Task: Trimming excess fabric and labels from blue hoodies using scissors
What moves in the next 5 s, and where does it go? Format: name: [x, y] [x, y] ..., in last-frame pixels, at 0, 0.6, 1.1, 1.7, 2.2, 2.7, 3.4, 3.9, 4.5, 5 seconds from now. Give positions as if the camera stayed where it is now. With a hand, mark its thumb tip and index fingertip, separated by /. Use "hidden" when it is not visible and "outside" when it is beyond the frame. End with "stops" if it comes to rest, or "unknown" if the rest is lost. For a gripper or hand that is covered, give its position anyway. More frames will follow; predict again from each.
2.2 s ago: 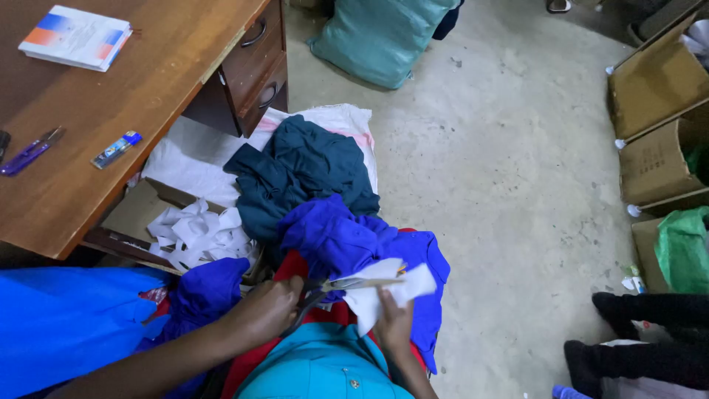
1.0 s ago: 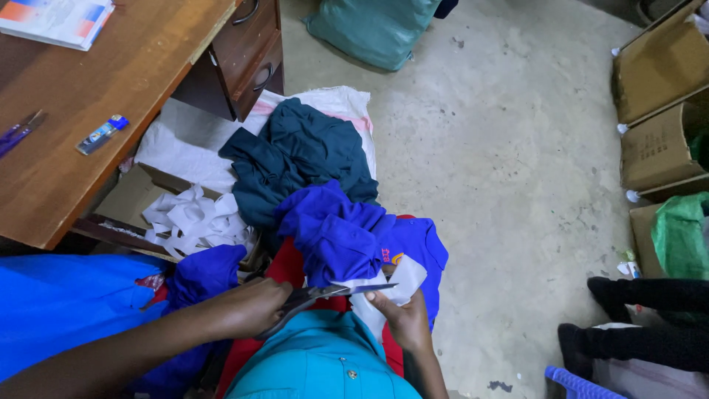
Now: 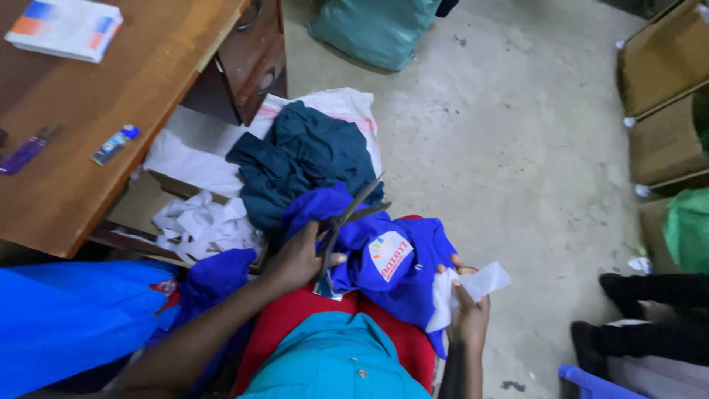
black-handled scissors: [338, 224] [306, 198] [127, 278] [337, 236] [192, 214] [251, 197] [372, 230] [391, 225] [391, 221] [340, 188]
blue hoodie: [354, 238] [342, 215] [161, 345] [218, 299] stops
blue hoodie: [421, 277] [421, 277] [421, 277] [421, 277] [375, 234] [390, 238] [638, 278] hidden [654, 281] [557, 339]
white backing fabric piece: [465, 288] [453, 297] [422, 279] [361, 264] [199, 204] hidden hidden hidden hidden hidden
left hand: [342, 260]/[325, 225] [325, 211]/[317, 191] [136, 322]/[146, 293] [349, 272]/[338, 258] [203, 213]/[191, 218] [268, 209]/[262, 212] [386, 286]/[396, 255] [392, 285]/[413, 253] [394, 279]/[400, 262] [353, 217]/[337, 195]
right hand: [453, 284]/[462, 275] [442, 299]/[449, 296] [411, 273]/[413, 273] [369, 258]/[358, 245] [428, 243]/[444, 240] [448, 243]/[453, 245] [415, 298]/[410, 307] [407, 255]/[395, 229] [390, 274]/[390, 251] [416, 246]/[414, 245]

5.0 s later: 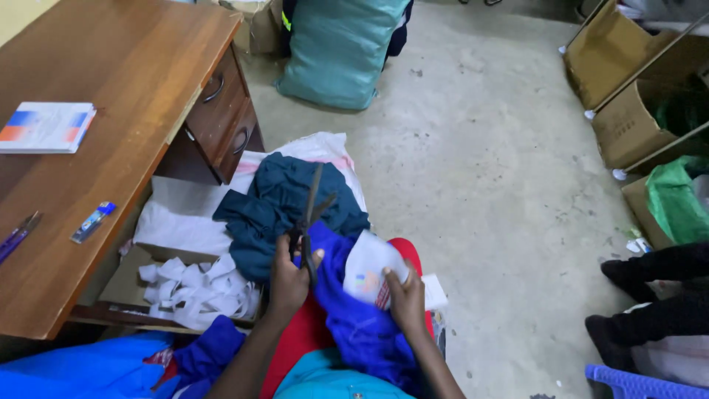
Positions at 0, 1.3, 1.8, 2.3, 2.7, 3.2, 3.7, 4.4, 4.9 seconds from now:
black-handled scissors: [305, 227] [331, 246] [329, 271] [353, 318] [333, 333] [355, 318] [361, 306] [369, 294] [358, 295]
blue hoodie: [354, 310] [308, 253] [316, 254] [341, 255] [333, 255] [328, 255] stops
white backing fabric piece: [372, 268] [370, 267] [371, 273] [416, 254] [398, 242] [397, 248] [389, 258] [389, 265] [389, 269]
left hand: [321, 252]/[304, 234] [349, 287]/[352, 279] [342, 307]/[337, 312] [329, 360]/[323, 365] [316, 363]/[308, 373] [343, 353]/[339, 355] [353, 346]/[351, 340] [362, 331]/[361, 320] [339, 323]/[342, 318]
right hand: [387, 269]/[387, 268] [379, 306]/[381, 294] [375, 292]/[365, 285] [428, 260]/[421, 252] [409, 241]/[400, 239] [401, 253]/[392, 250] [390, 269]/[382, 274] [386, 281]/[380, 280] [391, 277]/[386, 277]

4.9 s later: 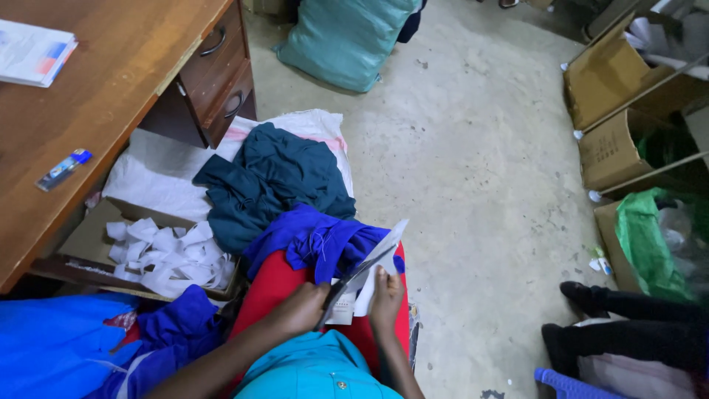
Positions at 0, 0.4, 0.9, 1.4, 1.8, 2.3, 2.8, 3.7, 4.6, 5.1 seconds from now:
black-handled scissors: [346, 283] [324, 280] [334, 297] [346, 293] [349, 289] [338, 285] [321, 285] [346, 294] [314, 296] [316, 303]
blue hoodie: [319, 241] [324, 241] [325, 243] [328, 242] [328, 241] [330, 242] [336, 244] [328, 245] [329, 247] [323, 245]
white backing fabric piece: [380, 260] [381, 274] [396, 275] [395, 280] [391, 286] [394, 288] [421, 277] [397, 290] [393, 297] [378, 300]
left hand: [323, 308]/[326, 303] [291, 272]/[291, 266] [310, 327]/[307, 319] [324, 322]/[321, 317] [334, 317]/[330, 307] [308, 304]/[309, 294] [291, 306]/[289, 296] [321, 320]/[314, 312] [282, 314]/[283, 305] [286, 324]/[281, 320]
right hand: [381, 269]/[376, 268] [382, 263]/[381, 264] [393, 274]/[393, 263] [387, 283]/[387, 272] [381, 286]/[386, 267] [398, 273]/[396, 260] [415, 266]/[414, 277] [388, 291]/[386, 297] [404, 281]/[399, 274] [383, 290]/[382, 273]

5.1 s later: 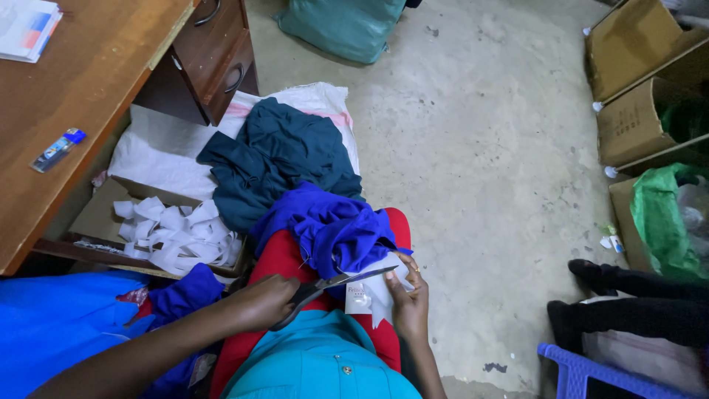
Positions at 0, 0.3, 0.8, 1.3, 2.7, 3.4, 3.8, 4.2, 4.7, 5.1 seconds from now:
black-handled scissors: [321, 285] [327, 285] [335, 278] [323, 230] [354, 210] [312, 202] [358, 255] [338, 223] [330, 236] [330, 234]
blue hoodie: [327, 227] [325, 226] [320, 228] [321, 217] [344, 223] [351, 230] [347, 229] [366, 239] [357, 239] [358, 238]
white backing fabric piece: [383, 283] [376, 289] [358, 288] [336, 278] hidden hidden hidden hidden hidden hidden
left hand: [292, 305]/[287, 302] [295, 305]/[290, 303] [315, 303]/[309, 294] [332, 271]/[327, 260] [364, 249]/[359, 227] [328, 243]/[318, 228] [363, 290]/[364, 261] [356, 274]/[340, 236] [339, 285]/[334, 266] [335, 284]/[329, 269]
right hand: [388, 273]/[387, 256] [377, 277]/[373, 268] [363, 280]/[358, 267] [333, 276]/[341, 253] [373, 253]/[387, 245] [406, 195]/[416, 176] [344, 276]/[349, 283] [341, 276]/[344, 281] [372, 295]/[372, 299] [375, 296]/[374, 297]

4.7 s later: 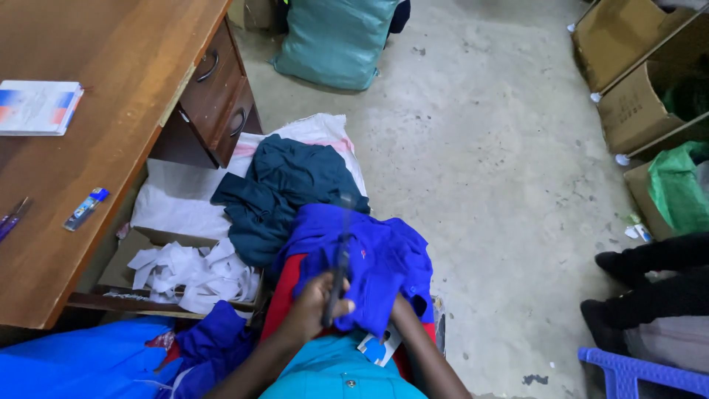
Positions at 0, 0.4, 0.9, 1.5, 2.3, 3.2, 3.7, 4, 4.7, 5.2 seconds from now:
black-handled scissors: [340, 260] [340, 259] [337, 248] [318, 243] [389, 241] [384, 243] [345, 232] [336, 236] [354, 275] [357, 324]
blue hoodie: [366, 260] [365, 260] [367, 261] [361, 265] [344, 254] [351, 255] [349, 246] [358, 236] [363, 251] [368, 253]
long white backing strip: hidden hidden hidden hidden [409, 261] [438, 272] [416, 275] [408, 272] [438, 272] [443, 270]
left hand: [353, 308]/[346, 289] [349, 307]/[342, 293] [351, 290]/[344, 277] [336, 278]/[326, 266] [392, 278]/[382, 268] [387, 274]/[386, 265] [365, 274]/[357, 264] [355, 272]/[348, 264] [357, 310]/[351, 308] [342, 354]/[334, 349]
right hand: [388, 316]/[389, 319] [391, 316]/[391, 317] [386, 294]/[384, 294] [380, 274]/[376, 272] [433, 259]/[432, 265] [485, 273]/[480, 277] [478, 269]/[480, 270] [389, 292]/[396, 278] [429, 280]/[424, 286] [429, 275]/[436, 303]

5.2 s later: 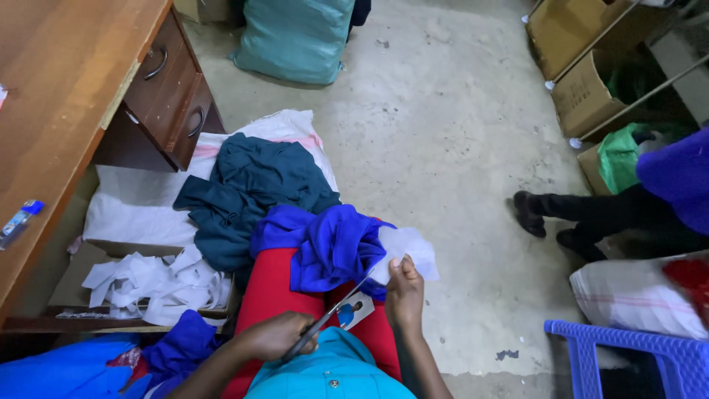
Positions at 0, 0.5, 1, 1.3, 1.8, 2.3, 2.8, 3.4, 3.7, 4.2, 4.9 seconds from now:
black-handled scissors: [327, 317] [340, 296] [309, 299] [292, 315] [307, 326] [323, 323] [326, 311] [334, 314] [327, 316] [331, 314] [341, 296]
long white backing strip: [404, 253] [395, 261] [387, 271] [382, 281] [379, 292] [382, 296] [384, 289] [398, 283] [390, 277] [386, 277] [368, 283]
left hand: [313, 348]/[305, 345] [325, 335]/[322, 325] [299, 315]/[280, 306] [258, 335]/[257, 333] [282, 355]/[277, 358] [303, 350]/[290, 351] [303, 331]/[301, 326] [310, 341]/[302, 341] [304, 353]/[298, 346] [311, 350]/[299, 347] [328, 329]/[326, 330]
right hand: [392, 260]/[401, 286] [363, 280]/[372, 303] [383, 270]/[371, 273] [373, 286]/[372, 286] [359, 306]/[359, 312] [346, 326]/[350, 338] [379, 293]/[381, 285] [387, 297]/[386, 292] [379, 293]/[386, 308] [376, 293]/[379, 301] [349, 308]/[362, 323]

